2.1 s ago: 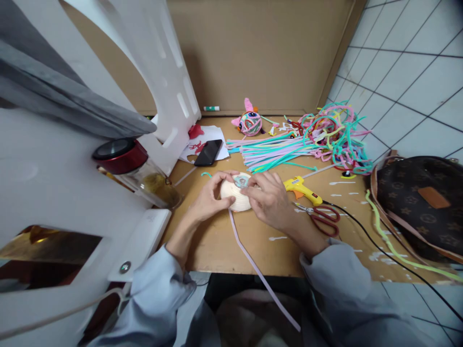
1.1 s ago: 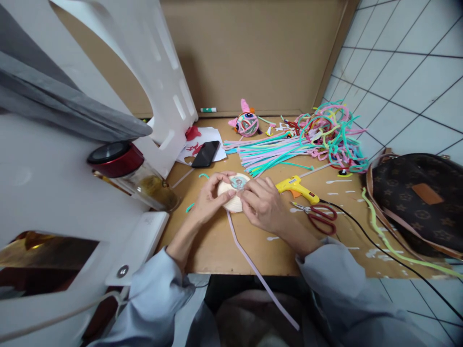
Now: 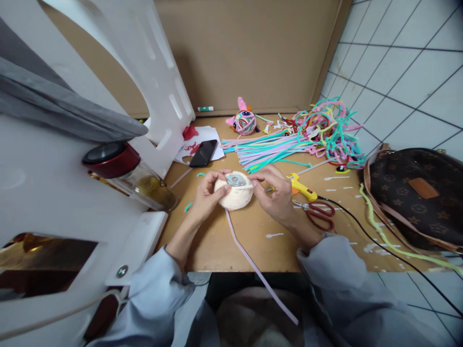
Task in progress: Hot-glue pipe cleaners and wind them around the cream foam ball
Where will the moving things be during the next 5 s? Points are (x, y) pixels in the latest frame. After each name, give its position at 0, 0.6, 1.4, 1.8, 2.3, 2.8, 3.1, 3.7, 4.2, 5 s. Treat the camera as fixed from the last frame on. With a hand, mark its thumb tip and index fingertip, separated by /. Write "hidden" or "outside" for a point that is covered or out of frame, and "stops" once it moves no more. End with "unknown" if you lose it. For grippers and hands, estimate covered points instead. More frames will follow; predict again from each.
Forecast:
yellow hot glue gun: (299, 186) (299, 186) (299, 186) (287, 184) (287, 182) (282, 167) (273, 171) (268, 172) stops
right hand: (254, 182)/(246, 182) (248, 184)/(244, 187) (252, 175)/(248, 180) (286, 177)/(297, 177) (285, 188)/(294, 181) (276, 179)/(287, 167) (271, 182)/(277, 170) (268, 183)/(272, 172) stops

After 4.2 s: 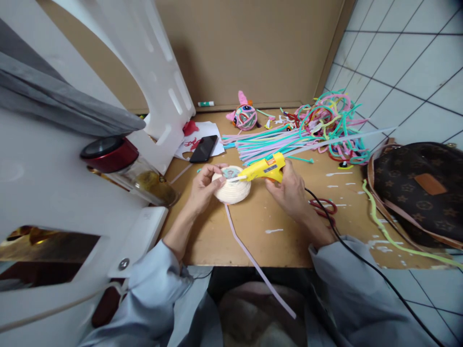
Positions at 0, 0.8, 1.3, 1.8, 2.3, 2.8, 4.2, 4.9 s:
yellow hot glue gun: (268, 168) (269, 167) (275, 165) (285, 176) (291, 178) stops
right hand: (268, 179)/(272, 166) (271, 179)/(273, 168) (269, 176)/(278, 166) (283, 184)/(293, 175) (240, 179)/(233, 181) (248, 178)/(238, 182) stops

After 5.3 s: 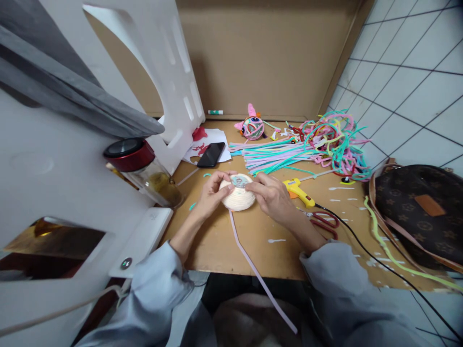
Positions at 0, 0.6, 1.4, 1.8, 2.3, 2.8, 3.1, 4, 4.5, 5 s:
right hand: (254, 188)/(243, 191) (254, 188)/(243, 189) (255, 190)/(242, 191) (250, 191)/(239, 190) (247, 192)/(238, 192) (245, 193)/(236, 195) (244, 193)/(236, 197) (245, 192)/(237, 196) (248, 191)/(247, 196) (250, 190)/(247, 194)

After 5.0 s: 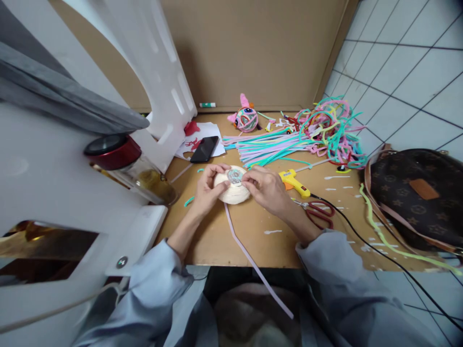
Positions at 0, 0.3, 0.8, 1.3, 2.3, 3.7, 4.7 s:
right hand: (244, 182)/(241, 187) (244, 185)/(242, 189) (245, 188)/(243, 187) (242, 188)/(241, 186) (242, 188)/(235, 178) stops

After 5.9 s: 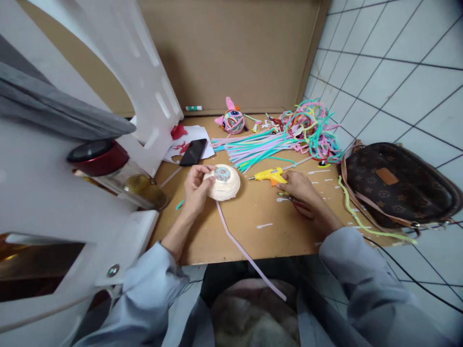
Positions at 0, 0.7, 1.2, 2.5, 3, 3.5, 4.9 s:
yellow hot glue gun: (272, 176) (258, 134) (252, 156) (247, 161) (247, 162) (274, 169) (289, 180)
right hand: (278, 185)/(280, 183) (254, 149)/(262, 151) (255, 169)/(259, 161) (252, 170)/(253, 167) (250, 173)/(253, 167) (273, 175)/(278, 175) (227, 179)/(227, 182)

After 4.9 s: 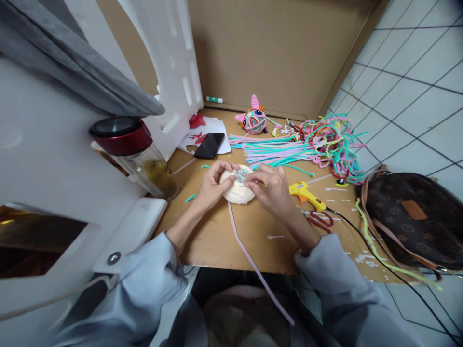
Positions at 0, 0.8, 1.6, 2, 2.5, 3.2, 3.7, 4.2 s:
left hand: (237, 178)/(229, 173) (238, 179)/(234, 176) (241, 188)/(236, 172) (241, 188)/(236, 171) (241, 188)/(237, 172) (243, 183)/(237, 171) (241, 184)/(236, 171) (236, 179)/(231, 165)
right hand: (246, 181)/(244, 185) (247, 183)/(247, 184) (246, 180)/(240, 184) (245, 181)/(240, 185) (247, 181)/(241, 179) (246, 181)/(244, 182) (249, 179)/(248, 181) (270, 170)/(265, 176)

